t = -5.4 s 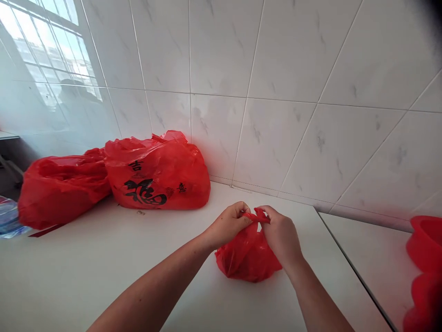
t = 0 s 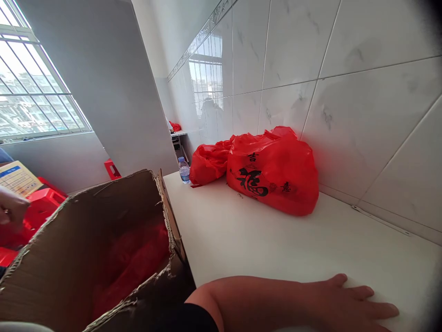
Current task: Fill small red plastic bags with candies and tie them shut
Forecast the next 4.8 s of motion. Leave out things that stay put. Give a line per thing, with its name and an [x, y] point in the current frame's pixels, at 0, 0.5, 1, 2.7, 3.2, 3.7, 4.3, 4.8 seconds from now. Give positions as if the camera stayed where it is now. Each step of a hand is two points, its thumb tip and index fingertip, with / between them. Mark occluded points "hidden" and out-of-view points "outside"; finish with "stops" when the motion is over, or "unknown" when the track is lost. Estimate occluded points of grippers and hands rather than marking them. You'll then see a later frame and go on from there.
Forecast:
small red plastic bag: hidden hidden hidden hidden hidden hidden [430, 110] outside
large red bag with black characters: [272, 172] [272, 172] [272, 172] [281, 172] [283, 171] [285, 171] [281, 168] [281, 168]

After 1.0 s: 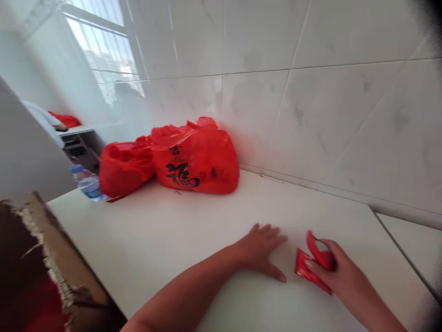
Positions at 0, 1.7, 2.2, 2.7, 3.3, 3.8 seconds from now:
red candy packets: [315, 263] hidden hidden [304, 247] [322, 244] [340, 265]
small red plastic bag: hidden hidden hidden hidden [269, 105] [301, 233]
large red bag with black characters: [195, 159] [207, 162] [207, 161] [208, 160] [203, 159] [203, 159]
left hand: [289, 289]/[291, 239] [199, 129]/[196, 127] unknown

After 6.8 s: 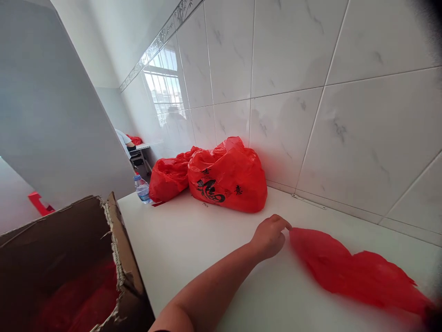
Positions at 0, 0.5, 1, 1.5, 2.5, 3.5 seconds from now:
red candy packets: hidden hidden outside outside outside [390, 315]
small red plastic bag: [359, 272] [359, 263] [359, 254] [357, 289] [331, 309] [388, 294]
left hand: [278, 235]/[294, 230] [305, 204]/[308, 198] [301, 229]/[320, 229] [323, 298]/[335, 310] [346, 245]/[340, 235] [390, 287]/[406, 258]

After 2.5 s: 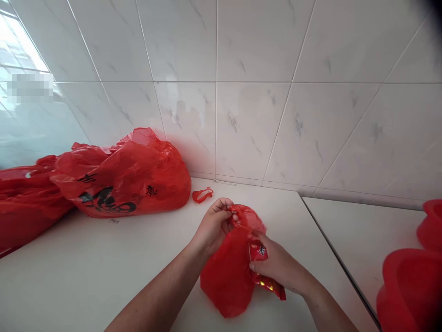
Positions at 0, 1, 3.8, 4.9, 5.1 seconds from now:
red candy packets: [264, 266] [257, 249] [252, 235] [236, 222] [236, 223]
small red plastic bag: [230, 267] [250, 239] [257, 229] [244, 219] [244, 220]
left hand: [234, 213]/[231, 207] [242, 238]/[249, 213] [218, 211]/[224, 191] [206, 204]/[211, 184] [205, 208]/[210, 187]
right hand: [254, 255]/[251, 229] [255, 222]/[249, 218] [376, 314]/[332, 280] unknown

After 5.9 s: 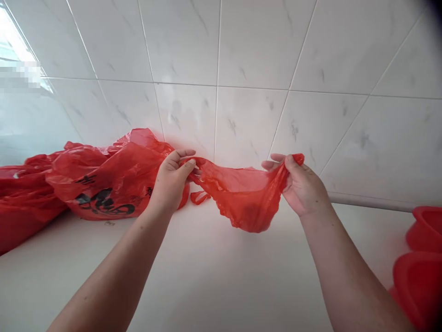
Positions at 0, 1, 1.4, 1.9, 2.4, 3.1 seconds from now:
small red plastic bag: [245, 197] [249, 232] [250, 232] [250, 234] [239, 231] [212, 259]
left hand: [198, 161]/[196, 154] [256, 209]/[252, 189] [245, 201]/[243, 206] [244, 207]/[243, 210] [219, 244]/[216, 249] [202, 246]/[216, 231]
right hand: [285, 155]/[272, 159] [254, 189]/[249, 200] [261, 204]/[244, 210] [254, 205]/[243, 198] [254, 205]/[249, 205] [215, 225]/[213, 223]

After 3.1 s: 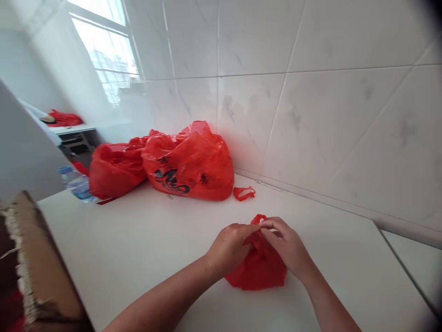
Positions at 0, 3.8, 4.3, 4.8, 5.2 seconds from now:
small red plastic bag: [257, 262] [141, 223] stops
large red bag with black characters: [189, 165] hidden [199, 157] [201, 165] [191, 161]
small red plastic bag: hidden hidden hidden [195, 95] [267, 75]
right hand: [263, 228]/[259, 224] [244, 213]/[242, 197] [235, 194]/[239, 178] unknown

